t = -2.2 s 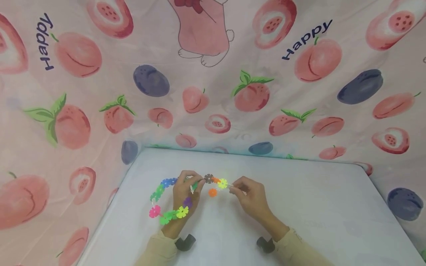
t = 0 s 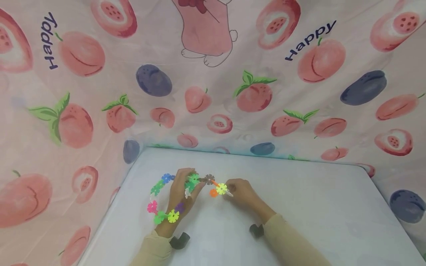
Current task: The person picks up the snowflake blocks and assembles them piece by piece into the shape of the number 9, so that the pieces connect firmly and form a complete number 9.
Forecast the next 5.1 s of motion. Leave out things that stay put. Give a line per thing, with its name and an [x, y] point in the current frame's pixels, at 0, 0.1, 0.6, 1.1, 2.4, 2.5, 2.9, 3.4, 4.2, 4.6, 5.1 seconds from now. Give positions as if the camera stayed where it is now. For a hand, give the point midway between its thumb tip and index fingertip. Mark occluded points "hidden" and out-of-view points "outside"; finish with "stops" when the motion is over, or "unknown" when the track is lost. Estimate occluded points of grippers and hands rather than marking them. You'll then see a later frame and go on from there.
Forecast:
multicolored snowflake block chain: [181, 192] [181, 192] [179, 192] [177, 192] [178, 194] [179, 195] [179, 195] [177, 194] [171, 192] stops
white snowflake block: [230, 194] [230, 194] [230, 189] [231, 184] [231, 186] [231, 185] [231, 183] [226, 190] [220, 184] stops
left hand: [201, 176] [201, 176] [199, 174] [197, 175] [199, 177] [200, 177] [200, 178] [197, 177] [188, 174] stops
right hand: [225, 192] [226, 192] [231, 188] [233, 183] [232, 184] [232, 183] [233, 182] [229, 187] [214, 188] [215, 192] [218, 193]

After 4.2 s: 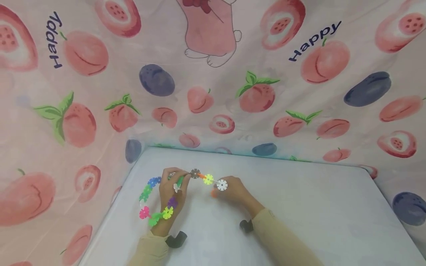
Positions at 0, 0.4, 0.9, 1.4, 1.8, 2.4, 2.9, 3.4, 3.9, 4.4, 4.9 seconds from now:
white snowflake block: [222, 185] [223, 185] [223, 185] [219, 182] [219, 181] [218, 181] [221, 181] [225, 179] [225, 186] [225, 194] [225, 197]
orange snowflake block: [214, 194] [216, 193] [218, 194] [227, 185] [228, 184] [228, 183] [229, 184] [232, 182] [233, 190] [234, 198] [233, 199]
left hand: [190, 174] [192, 174] [192, 174] [188, 173] [188, 173] [187, 173] [190, 173] [194, 174] [194, 174] [197, 178] [198, 179]
right hand: [215, 188] [217, 193] [220, 193] [228, 187] [230, 187] [229, 186] [229, 186] [232, 183] [228, 186] [226, 195] [225, 198]

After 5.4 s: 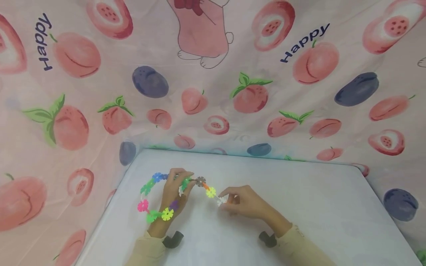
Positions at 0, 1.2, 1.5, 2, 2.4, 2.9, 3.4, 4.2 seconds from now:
multicolored snowflake block chain: [178, 191] [194, 185] [193, 179] [194, 176] [197, 173] [198, 173] [202, 178] [215, 187]
white snowflake block: [222, 200] [223, 215] [218, 215] [216, 214] [214, 214] [211, 214] [207, 222] [211, 230]
orange snowflake block: [231, 201] [225, 225] [219, 226] [214, 225] [211, 223] [207, 224] [200, 231] [204, 237]
left hand: [196, 178] [213, 186] [208, 166] [203, 164] [207, 170] [208, 172] [208, 180] [222, 195]
right hand: [221, 202] [222, 202] [221, 203] [219, 201] [217, 197] [217, 197] [219, 190] [224, 193]

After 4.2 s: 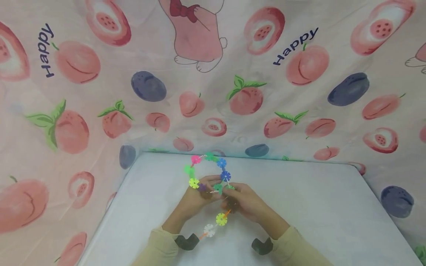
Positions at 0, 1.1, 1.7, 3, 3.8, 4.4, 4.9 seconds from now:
multicolored snowflake block chain: [213, 187] [216, 185] [216, 186] [217, 185] [218, 183] [217, 185] [222, 187]
white snowflake block: [210, 230] [216, 226] [217, 229] [217, 224] [217, 221] [217, 224] [219, 224]
orange snowflake block: [202, 236] [209, 232] [211, 234] [211, 229] stops
left hand: [220, 195] [216, 190] [217, 190] [215, 189] [211, 184] [210, 184] [209, 179]
right hand: [222, 193] [227, 184] [227, 185] [228, 184] [230, 182] [228, 184] [235, 178]

